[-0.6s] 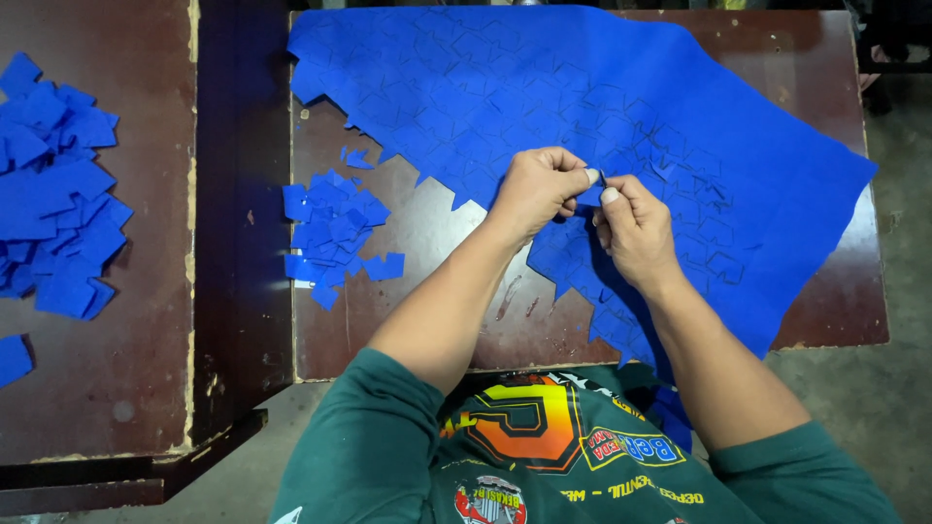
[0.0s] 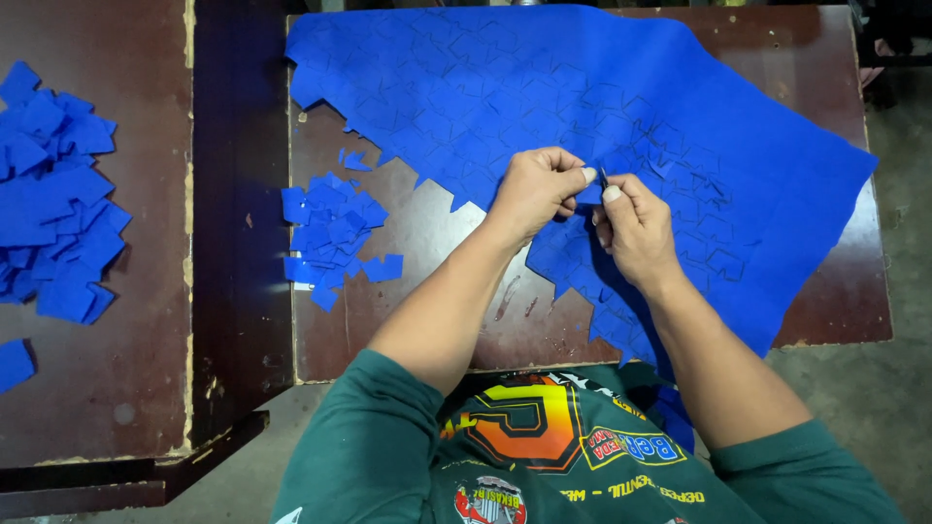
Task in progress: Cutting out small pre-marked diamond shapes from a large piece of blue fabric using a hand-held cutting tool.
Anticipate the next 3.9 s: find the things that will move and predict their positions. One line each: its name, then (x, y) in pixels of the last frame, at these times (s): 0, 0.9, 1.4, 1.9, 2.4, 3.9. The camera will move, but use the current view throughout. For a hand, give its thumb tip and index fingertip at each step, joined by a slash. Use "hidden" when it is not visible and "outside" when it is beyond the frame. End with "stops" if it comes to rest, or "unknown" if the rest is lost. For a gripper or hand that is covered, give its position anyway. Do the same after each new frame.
small thread snips: (606, 192) (606, 194) (605, 194) (612, 193) (621, 208) (628, 200)
left hand: (587, 175)/(587, 176) (589, 182)/(591, 180) (590, 185)/(594, 182) (588, 184)/(592, 179) (584, 166)/(592, 158) (584, 181)/(587, 156)
right hand: (611, 189)/(591, 194) (612, 191)/(593, 195) (614, 191)/(594, 194) (618, 186)/(601, 191) (631, 183)/(611, 177) (630, 192)/(633, 172)

